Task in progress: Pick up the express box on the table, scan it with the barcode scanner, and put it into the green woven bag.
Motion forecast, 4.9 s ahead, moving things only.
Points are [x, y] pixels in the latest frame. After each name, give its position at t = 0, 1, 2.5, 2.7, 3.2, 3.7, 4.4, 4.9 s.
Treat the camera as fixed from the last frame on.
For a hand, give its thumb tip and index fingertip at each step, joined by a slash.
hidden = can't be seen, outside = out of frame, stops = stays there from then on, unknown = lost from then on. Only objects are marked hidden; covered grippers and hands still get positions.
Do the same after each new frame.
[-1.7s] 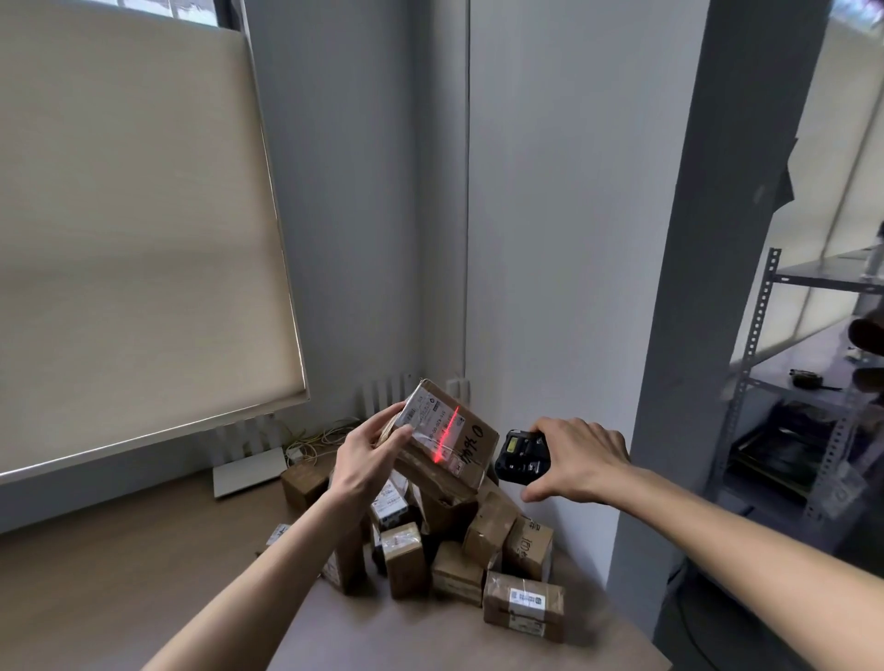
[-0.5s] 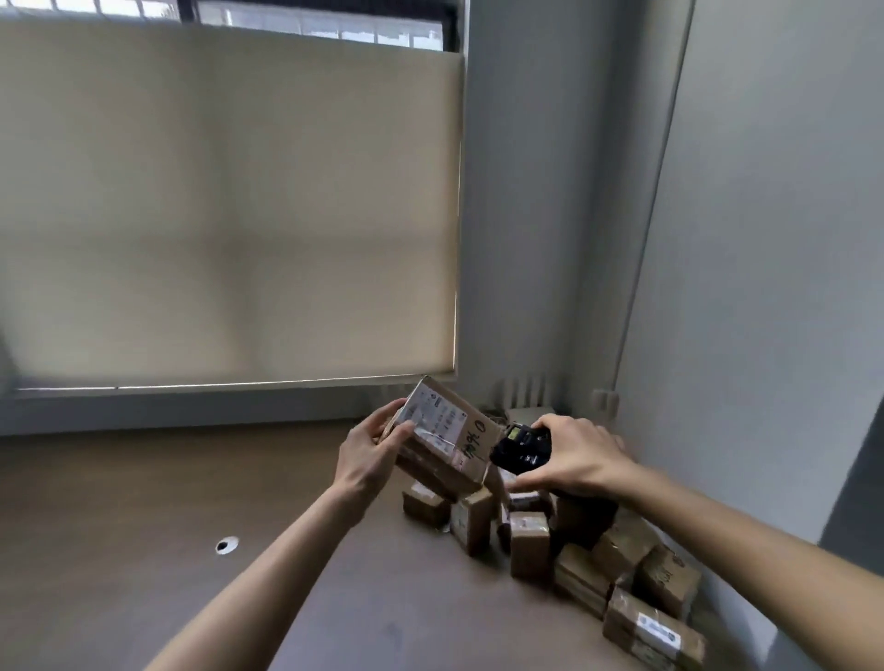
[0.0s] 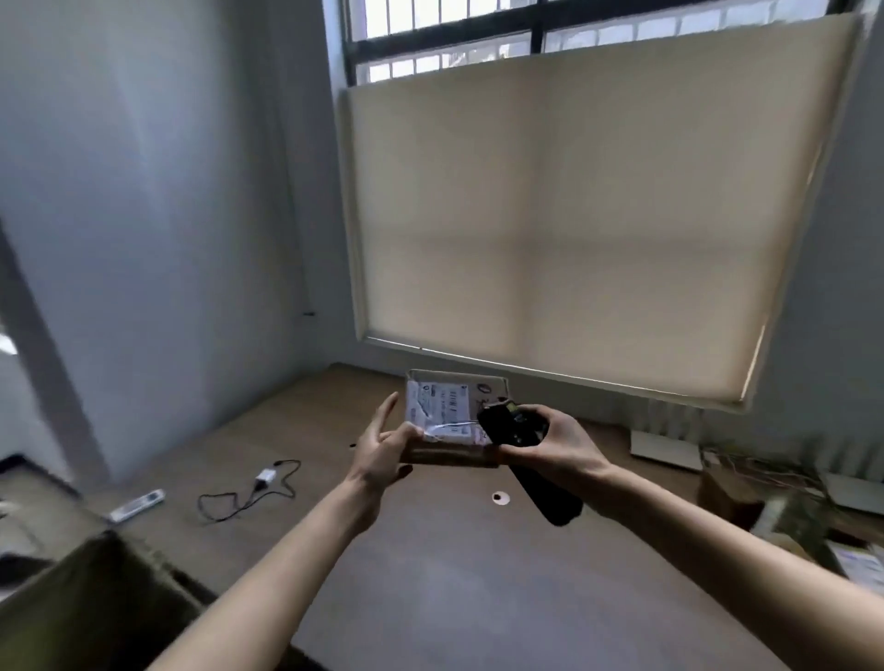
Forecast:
black handheld barcode scanner: [529, 462] [25, 561] [322, 437] [474, 427] outside outside outside outside
flat cardboard box with label and handwritten number: [453, 416] outside hidden hidden hidden hidden hidden hidden
left hand: [423, 433]/[404, 394] outside [229, 427]/[233, 423] [396, 406]/[391, 395] [881, 526]/[849, 503] outside outside outside
right hand: [487, 458]/[505, 419] outside [290, 451]/[314, 427] [441, 437]/[464, 414] outside outside outside outside

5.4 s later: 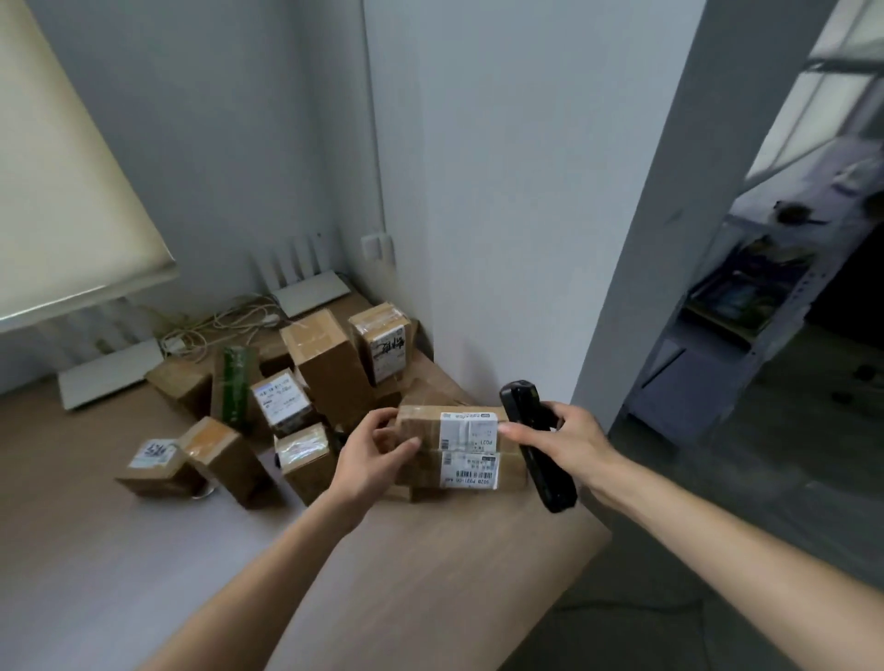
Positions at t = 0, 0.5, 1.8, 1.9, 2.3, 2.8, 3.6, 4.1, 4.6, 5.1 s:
black handheld barcode scanner: [537, 445] [448, 394] [359, 379] [260, 383] outside hidden hidden hidden hidden hidden
long cardboard box with wraparound label: [460, 448] [298, 421] [41, 332] outside hidden hidden hidden hidden hidden hidden
left hand: [418, 441]/[404, 413] [225, 467]/[214, 396] outside outside unknown
right hand: [500, 428]/[516, 418] [367, 409]/[409, 372] [246, 438]/[319, 355] [120, 456]/[225, 368] unknown

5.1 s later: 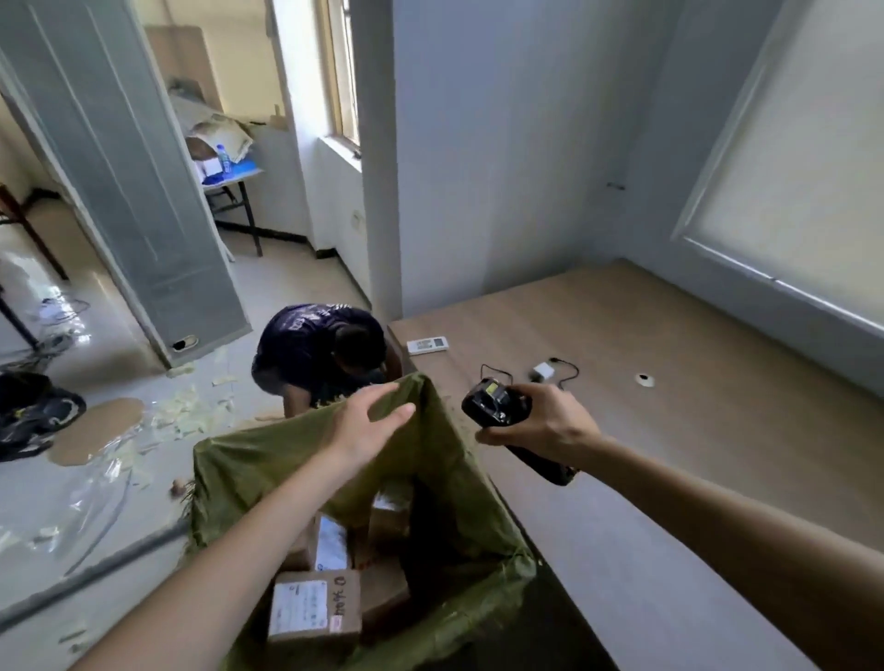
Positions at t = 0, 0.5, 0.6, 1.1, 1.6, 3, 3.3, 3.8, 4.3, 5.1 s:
black handheld barcode scanner: [514, 426] outside hidden hidden hidden hidden hidden hidden hidden hidden
left hand: [410, 407]/[399, 386] outside outside unknown
right hand: [477, 434]/[495, 410] outside unknown

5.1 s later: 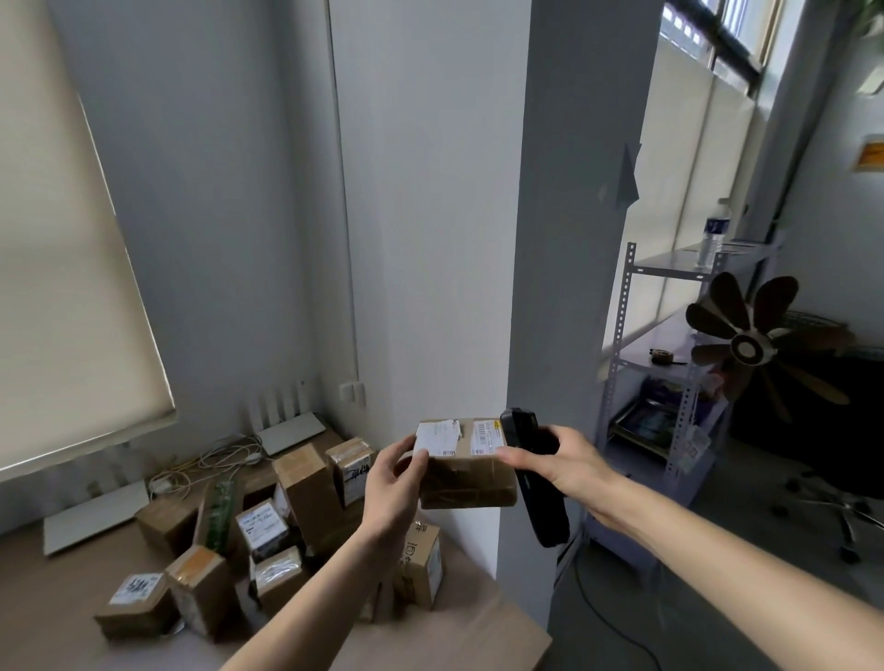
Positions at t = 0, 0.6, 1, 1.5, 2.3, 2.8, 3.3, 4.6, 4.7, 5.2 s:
black handheld barcode scanner: [535, 476] [525, 484] [539, 483] [535, 475] [479, 498] outside hidden hidden hidden hidden
small taped cardboard box with white labels: [466, 462] [450, 440] [428, 440] [427, 443] [374, 466] outside hidden hidden hidden hidden
left hand: [426, 446]/[422, 434] [434, 440]/[419, 410] [406, 433]/[395, 402] [404, 437]/[397, 406] [345, 476]/[318, 442] outside unknown
right hand: [497, 452]/[506, 437] [480, 477]/[499, 456] [518, 511]/[526, 465] [528, 502]/[531, 462] [431, 514]/[449, 475] outside unknown

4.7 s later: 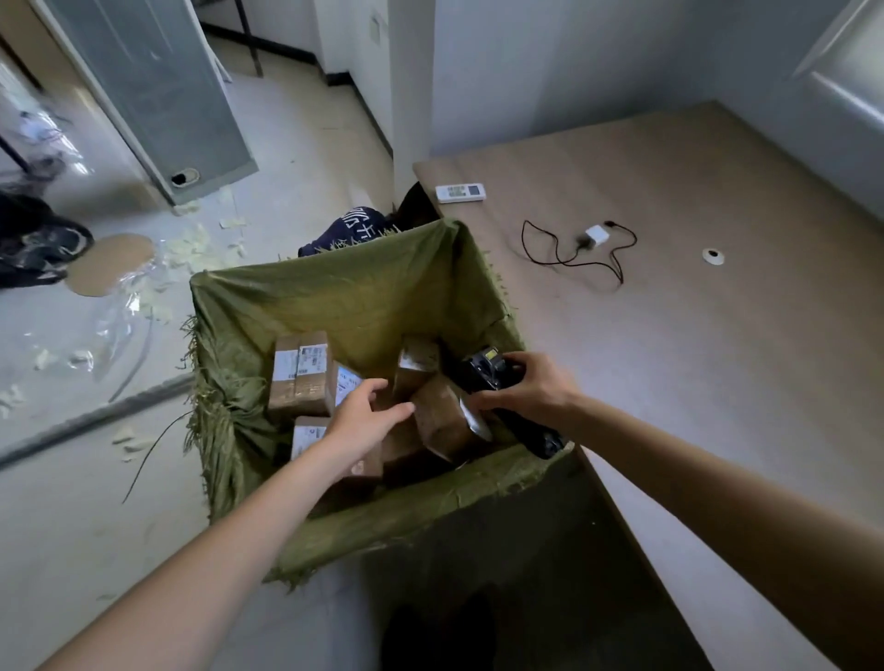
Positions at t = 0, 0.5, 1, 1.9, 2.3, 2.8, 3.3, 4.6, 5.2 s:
black handheld barcode scanner: [508, 398] [856, 408] hidden hidden hidden hidden hidden hidden hidden
left hand: [412, 400]/[387, 379] [655, 289]/[644, 285] unknown
right hand: [464, 399]/[485, 375] [790, 389]/[803, 344] unknown

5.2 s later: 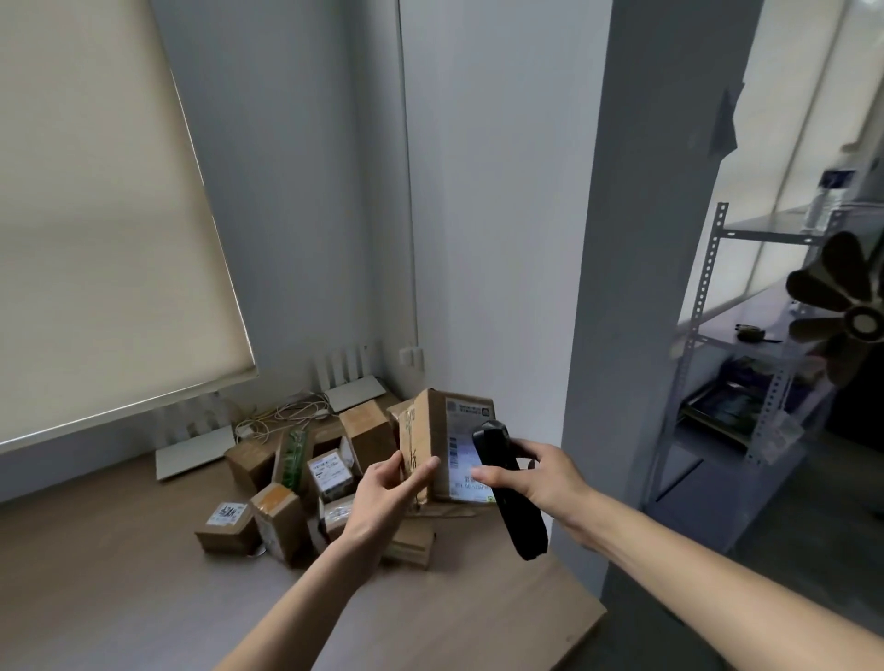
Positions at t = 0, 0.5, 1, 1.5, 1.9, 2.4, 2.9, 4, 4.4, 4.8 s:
black handheld barcode scanner: [510, 488] [556, 496] [508, 485] [435, 499] [169, 577] hidden hidden hidden hidden outside
cardboard box with black printed characters: [447, 447] [448, 469] [392, 482] [313, 507] [37, 582] hidden hidden hidden hidden hidden
left hand: [437, 457]/[432, 448] [417, 455]/[424, 461] [360, 461]/[365, 474] [273, 490]/[288, 494] outside unknown
right hand: [474, 472]/[483, 444] [514, 518]/[522, 476] [513, 517]/[512, 476] [421, 541]/[421, 474] [62, 632]/[144, 557] unknown

